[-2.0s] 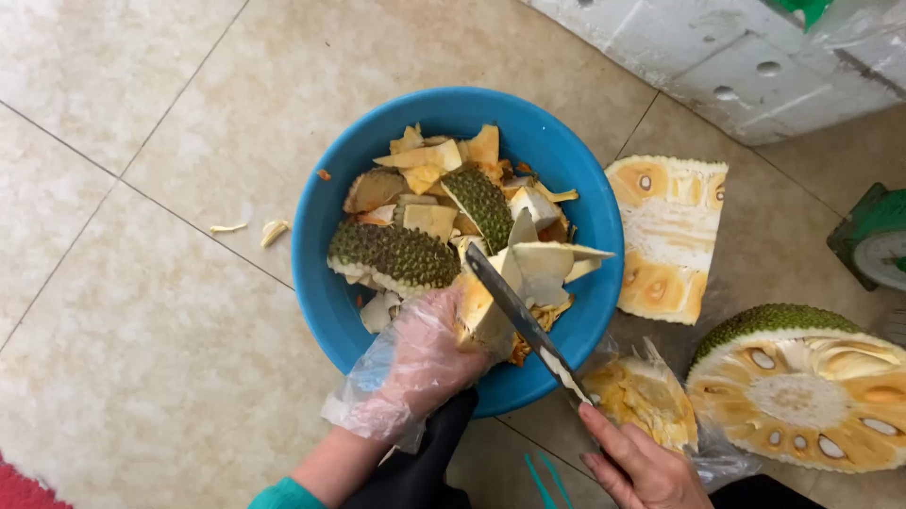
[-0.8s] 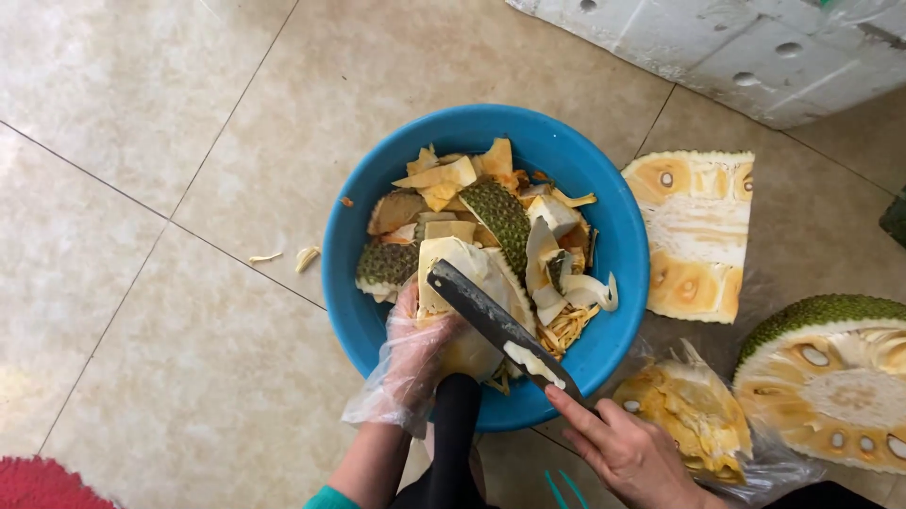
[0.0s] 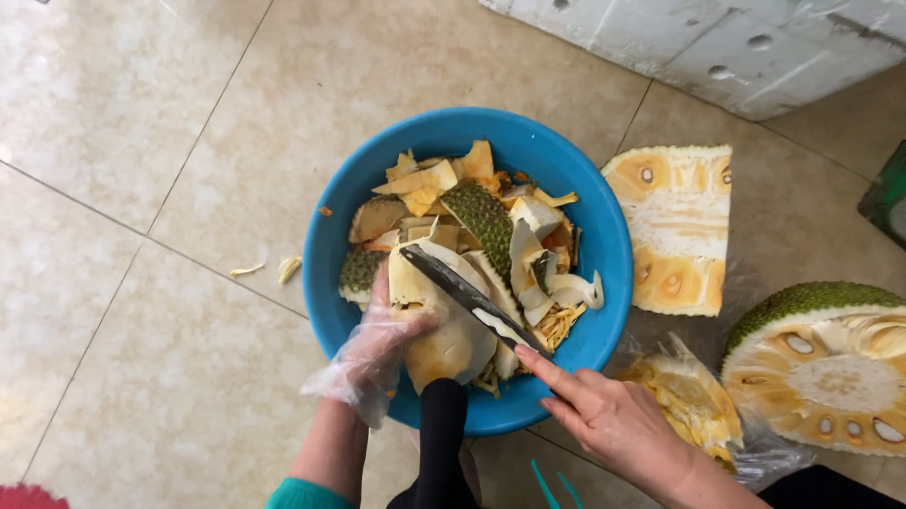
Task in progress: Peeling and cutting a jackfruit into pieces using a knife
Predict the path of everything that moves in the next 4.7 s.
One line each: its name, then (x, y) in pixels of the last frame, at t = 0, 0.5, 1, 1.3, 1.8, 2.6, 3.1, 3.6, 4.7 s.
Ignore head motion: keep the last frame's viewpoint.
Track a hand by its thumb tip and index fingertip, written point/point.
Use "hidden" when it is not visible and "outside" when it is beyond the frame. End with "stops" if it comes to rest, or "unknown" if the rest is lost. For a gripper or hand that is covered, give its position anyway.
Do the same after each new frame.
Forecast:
large knife with wooden handle: (495, 320) (494, 300) (498, 341) (487, 361) (453, 314) (527, 313) (572, 309) (587, 321) (569, 341)
peeled jackfruit chunk: (439, 314) (457, 311) (448, 311) (446, 298) (456, 303) (460, 319) (435, 308) (428, 288) (407, 276)
left hand: (436, 317)/(406, 249) (455, 340)/(432, 252) (445, 337)/(428, 259) (453, 327)/(428, 259) (451, 331)/(444, 263) (465, 342)/(435, 265) (412, 312)/(414, 253) (379, 279)/(392, 248) (360, 282)/(374, 237)
right hand: (547, 408)/(524, 345) (535, 389)/(517, 328) (554, 445)/(541, 382) (553, 438)/(533, 387) (508, 397)/(494, 343) (559, 370)/(542, 325) (597, 385)/(589, 336) (641, 431)/(651, 349) (638, 446)/(659, 351)

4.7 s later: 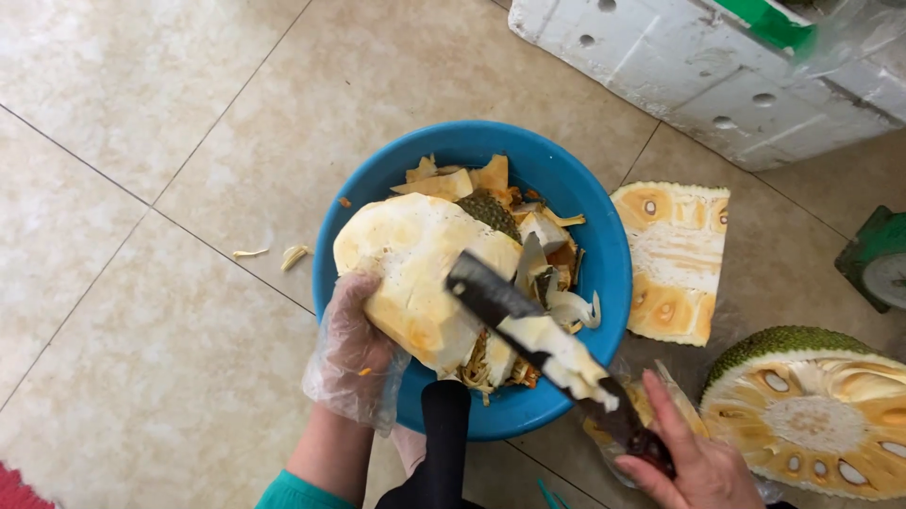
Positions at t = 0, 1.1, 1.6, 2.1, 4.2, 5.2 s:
large knife with wooden handle: (566, 361) (481, 324) stops
peeled jackfruit chunk: (422, 279) (402, 268) (562, 404) (703, 478) hidden outside
left hand: (380, 277)/(392, 238) (389, 295)/(348, 233) outside outside unknown
right hand: (625, 468)/(652, 377) (587, 336)/(564, 324) (654, 328)/(574, 344) (726, 477)/(652, 373) outside outside

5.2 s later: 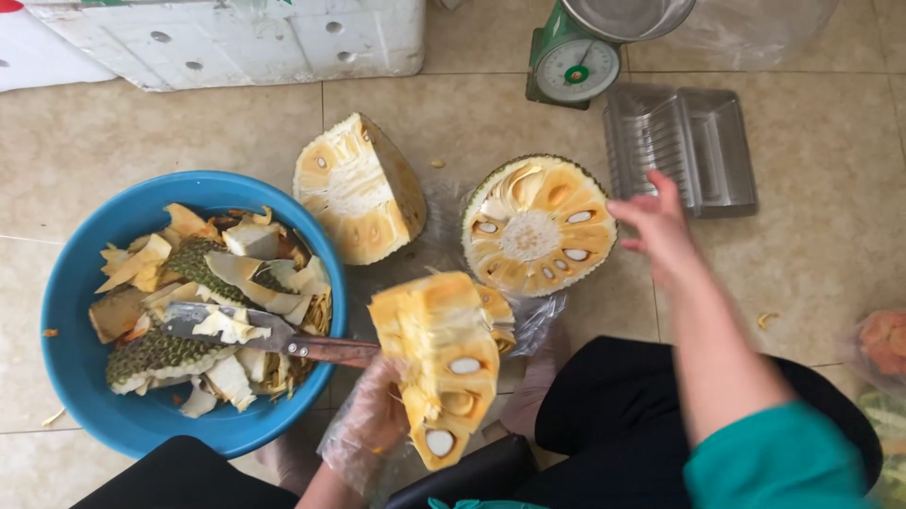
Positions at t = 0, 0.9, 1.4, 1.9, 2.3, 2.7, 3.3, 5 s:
peeled jackfruit chunk: (439, 365) hidden hidden (453, 318) (491, 266) (576, 281) (570, 275) (530, 258)
round jackfruit half with green rind: (538, 226) (566, 223) (536, 151) (513, 116) (520, 102) (522, 112) stops
right hand: (611, 205)/(650, 170) (636, 169)/(622, 169) (591, 94)/(603, 107) (537, 22)/(546, 51) (596, 47)/(576, 56) (648, 204)/(614, 224) (606, 222)/(581, 240) (158, 417)/(166, 358)

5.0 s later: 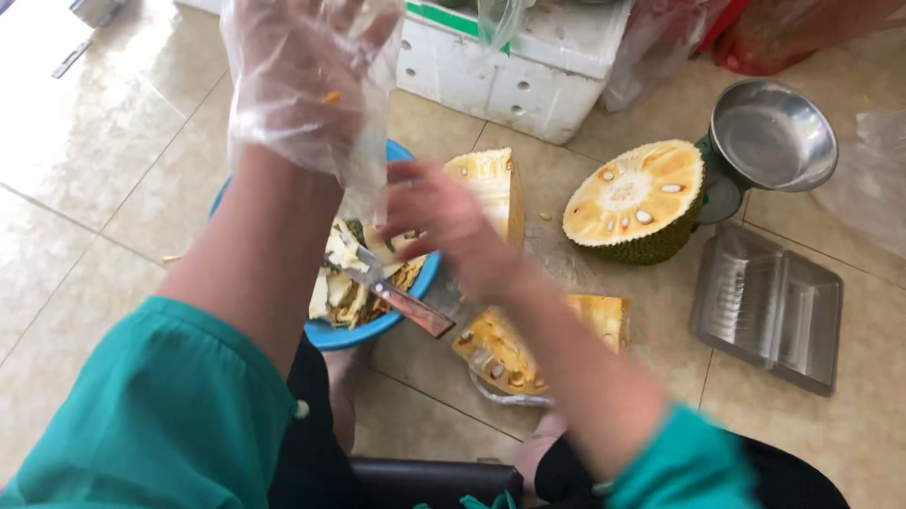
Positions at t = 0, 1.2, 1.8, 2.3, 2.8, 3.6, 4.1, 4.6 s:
large knife with wooden handle: (385, 287) (385, 287) (385, 287) (391, 280) (406, 239) (312, 190) (281, 175) (331, 212)
unpeeled jackfruit wedge: (486, 191) (507, 159) (286, 168) (275, 184) (274, 194) (275, 186) (278, 187) (300, 207)
left hand: outside (493, 93)/(501, 108) (207, 131)/(232, 156) (206, 173)/(222, 193) (201, 172)/(226, 187) (216, 176)/(233, 199) (239, 178)/(246, 191) (245, 181)/(269, 197)
right hand: (379, 209)/(374, 194) (555, 216)/(551, 206) (361, 108)/(357, 125) (435, 331)/(426, 283) (459, 320)/(463, 278) (377, 258)/(364, 213) (342, 237)/(325, 201) (380, 281)/(367, 240)

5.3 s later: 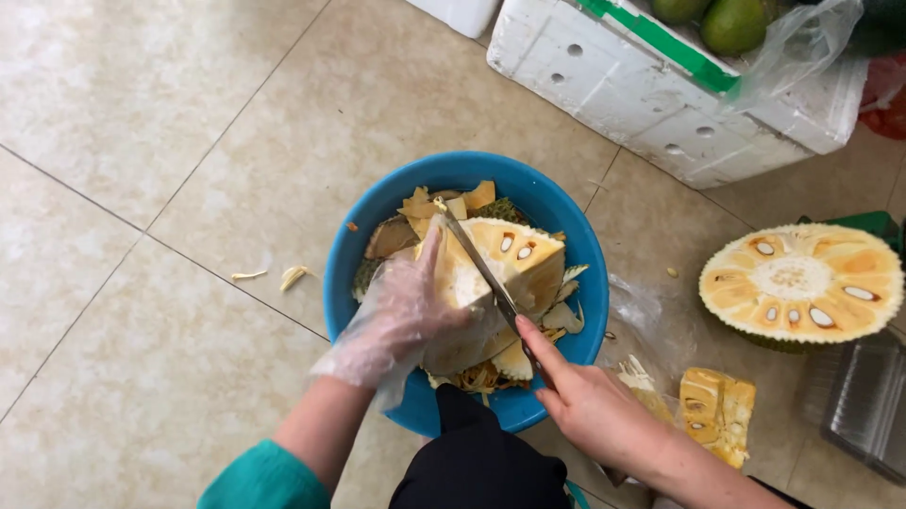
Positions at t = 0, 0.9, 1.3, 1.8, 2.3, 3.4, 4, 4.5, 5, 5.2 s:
large knife with wooden handle: (498, 290) (501, 296) (507, 321) (528, 344) (541, 369) (548, 372) (550, 370) (555, 367) (551, 397) (550, 395)
unpeeled jackfruit wedge: (488, 293) (502, 288) (499, 305) (492, 296) (491, 299) (495, 295) (500, 306) (469, 331) (461, 327) (446, 332)
left hand: (475, 316)/(438, 218) (488, 329)/(460, 305) (470, 327)/(453, 297) (470, 302)/(433, 274) (456, 293)/(424, 265) (443, 283)/(416, 262) (461, 253)/(439, 240) (502, 298)/(470, 266) (480, 328)/(440, 247) (455, 340)/(412, 267)
right hand: (536, 391)/(516, 311) (548, 387)/(516, 320) (546, 398)/(522, 336) (567, 444)/(541, 381) (577, 457)/(545, 392) (592, 456)/(544, 378) (586, 444)/(540, 366) (587, 444)/(535, 371) (572, 478)/(530, 391) (574, 452)/(525, 375)

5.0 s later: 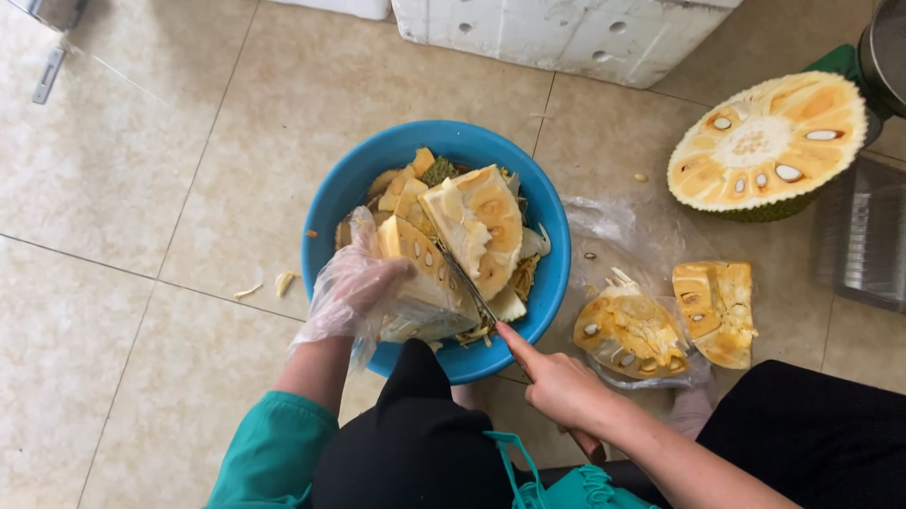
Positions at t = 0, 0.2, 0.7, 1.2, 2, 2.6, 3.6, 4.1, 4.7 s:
large knife with wooden handle: (488, 314) (483, 308) (498, 304) (539, 310) (527, 215) (565, 156) (560, 177) (574, 171) (718, 119)
unpeeled jackfruit wedge: (422, 283) (408, 292) (406, 293) (409, 281) (424, 265) stops
smaller unpeeled jackfruit wedge: (477, 226) (477, 226) (477, 226) (477, 226) (474, 233) (501, 198) (493, 218) (502, 218) (640, 186)
left hand: (411, 272)/(371, 215) (390, 288)/(348, 239) (353, 264)/(363, 266) (394, 238)/(390, 230) (449, 170)/(421, 195) (481, 128)/(444, 142) (460, 206)/(465, 177) (490, 145)/(476, 152) (632, 101)/(599, 138)
right hand: (542, 386)/(495, 322) (538, 363)/(487, 309) (546, 383)/(522, 315) (577, 383)/(580, 326) (517, 272)/(523, 257) (538, 240)/(545, 216) (527, 231)/(542, 225) (530, 227)/(547, 220) (666, 194)/(682, 183)

